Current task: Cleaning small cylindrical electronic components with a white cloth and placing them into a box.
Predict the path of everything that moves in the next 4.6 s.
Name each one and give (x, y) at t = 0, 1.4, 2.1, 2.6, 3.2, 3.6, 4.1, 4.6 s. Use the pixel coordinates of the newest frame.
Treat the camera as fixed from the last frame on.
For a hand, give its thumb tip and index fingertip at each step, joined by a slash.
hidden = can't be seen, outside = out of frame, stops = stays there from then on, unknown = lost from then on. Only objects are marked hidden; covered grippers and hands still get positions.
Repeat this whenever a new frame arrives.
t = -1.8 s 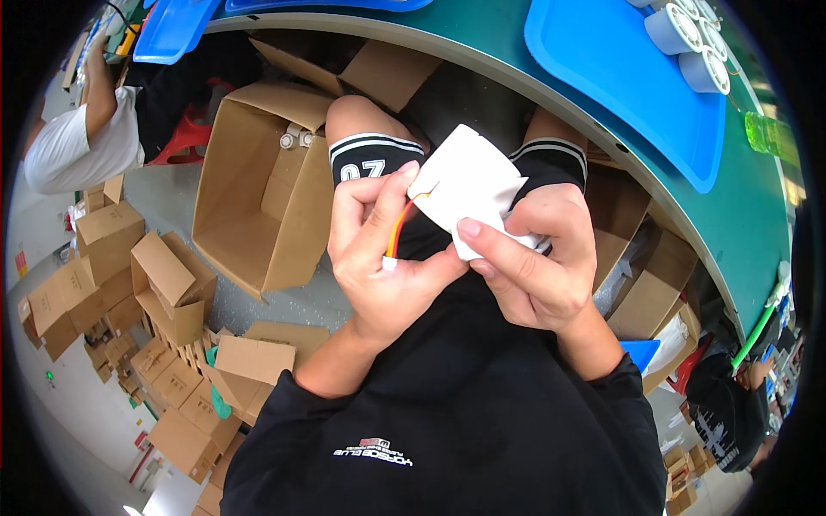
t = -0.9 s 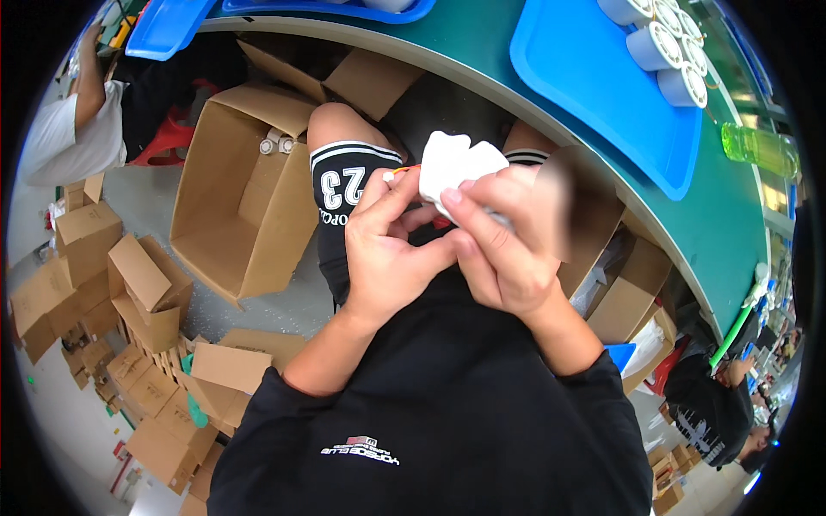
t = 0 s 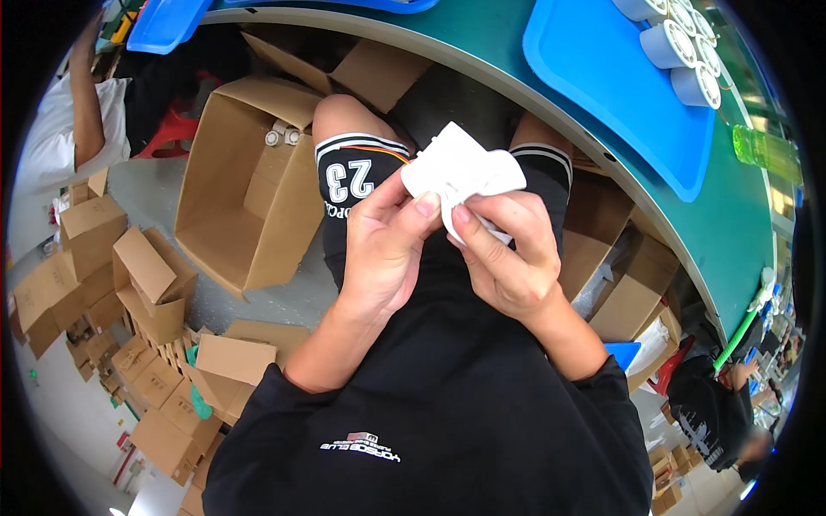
white cylindrical fan component with wires: (443, 161) (415, 155) (488, 254) (484, 298) (470, 295) (472, 288) (452, 268) (460, 288)
white cloth: (488, 187) (480, 172) (621, 207) (607, 218) (479, 242) (458, 238) (544, 212) (552, 222)
left hand: (434, 199)/(438, 159) (340, 151)/(438, 145) (440, 271)/(456, 247) (447, 342)/(449, 339) (442, 322)/(456, 319) (425, 304)/(453, 302) (413, 301)/(433, 305) (436, 341)/(429, 335)
right hand: (459, 230)/(457, 206) (492, 141)/(464, 121) (659, 216)/(647, 188) (643, 236)/(630, 209) (513, 301)/(509, 265) (482, 310)/(477, 282) (552, 241)/(558, 222) (562, 245)/(567, 225)

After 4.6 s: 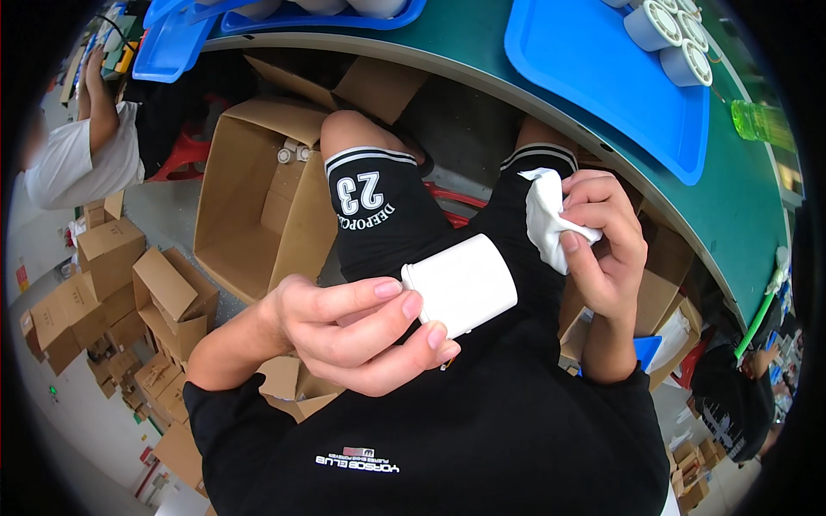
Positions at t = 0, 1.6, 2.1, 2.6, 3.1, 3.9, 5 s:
white cylindrical fan component with wires: (461, 286) (404, 164) (356, 141) (290, 159) (234, 235) (239, 321) (350, 200)
white cloth: (551, 217) (569, 201) (571, 196) (562, 194) (558, 197) (563, 197) (460, 176)
left hand: (441, 339)/(433, 333) (366, 201)/(397, 159) (293, 185)/(379, 142) (259, 201)/(341, 138) (287, 219)/(281, 210) (259, 264)/(281, 325) (329, 176)/(399, 124)
right hand: (564, 238)/(566, 218) (601, 215)/(589, 199) (601, 207)/(589, 195) (592, 202)/(582, 193) (590, 201)/(577, 195) (584, 202)/(575, 196) (477, 241)/(466, 221)

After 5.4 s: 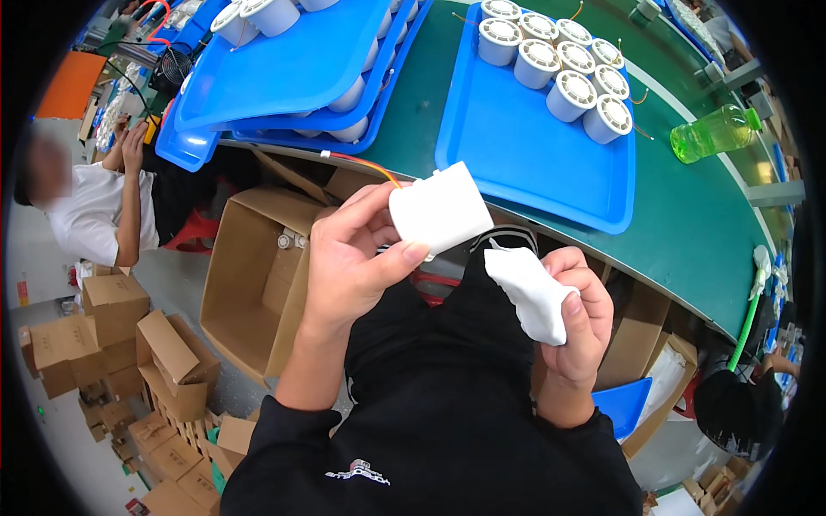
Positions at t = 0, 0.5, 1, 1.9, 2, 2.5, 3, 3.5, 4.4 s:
white cylindrical fan component with wires: (440, 212) (472, 205) (497, 210) (491, 225) (489, 224) (495, 228) (492, 243) (494, 243) (484, 238)
white cloth: (533, 292) (548, 279) (571, 273) (576, 177) (575, 202) (560, 220) (522, 222) (540, 214) (567, 218)
left hand: (426, 247)/(414, 186) (464, 255)/(430, 182) (478, 261)/(447, 187) (475, 272)/(447, 195) (474, 268)/(446, 192) (484, 274)/(459, 197) (483, 280)/(475, 212) (486, 282)/(468, 214) (478, 284)/(457, 207)
right hand: (570, 299)/(544, 296) (583, 282)/(560, 278) (604, 281)/(581, 275) (564, 211)/(579, 192) (572, 212)/(584, 195) (534, 255)/(563, 225) (491, 275)/(529, 217) (521, 239)/(547, 205) (574, 222)/(579, 198)

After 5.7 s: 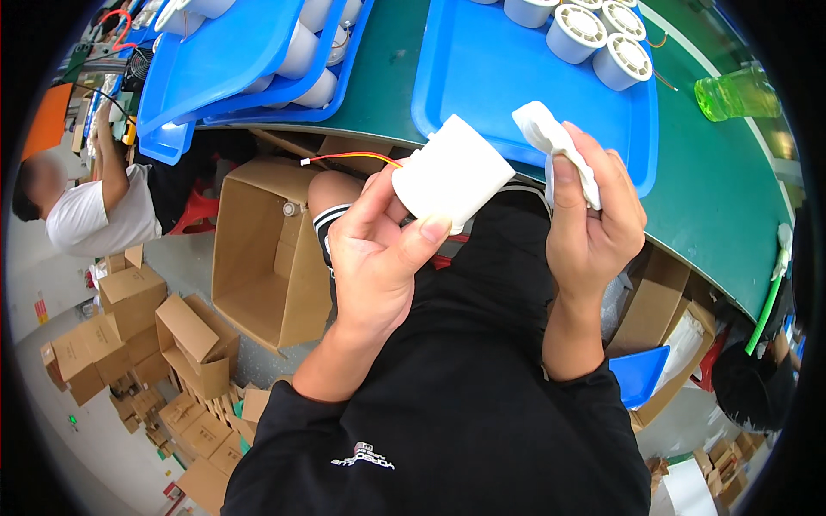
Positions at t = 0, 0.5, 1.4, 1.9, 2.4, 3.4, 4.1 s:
white cylindrical fan component with wires: (453, 173) (444, 180) (464, 179) (459, 186) (455, 186) (423, 198) (428, 187)
white cloth: (558, 152) (501, 179) (461, 232) (455, 242) (454, 235) (567, 206) (466, 231)
left hand: (445, 221)/(426, 157) (456, 225)/(429, 158) (469, 252)/(436, 183) (466, 246)/(426, 188) (453, 251)/(407, 178) (414, 250)/(390, 173) (413, 238)/(400, 172)
right hand: (547, 157)/(567, 126) (500, 226)/(502, 170) (481, 226)/(497, 210) (487, 228)/(503, 182) (489, 225)/(502, 201) (610, 204)/(599, 160) (446, 241)/(437, 222)

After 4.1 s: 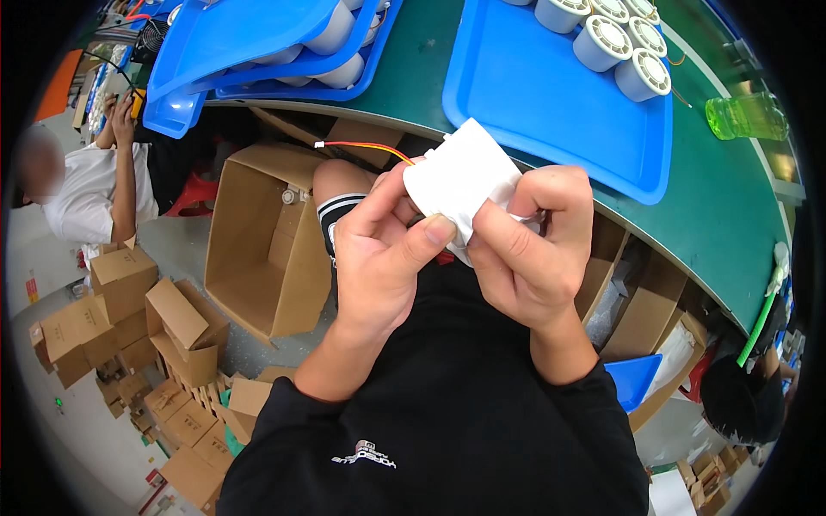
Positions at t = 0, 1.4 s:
white cylindrical fan component with wires: (461, 175) (428, 137)
white cloth: (497, 222) (533, 211)
left hand: (445, 225)/(431, 158) (346, 166)/(459, 141)
right hand: (474, 231)/(473, 210) (546, 212)/(560, 204)

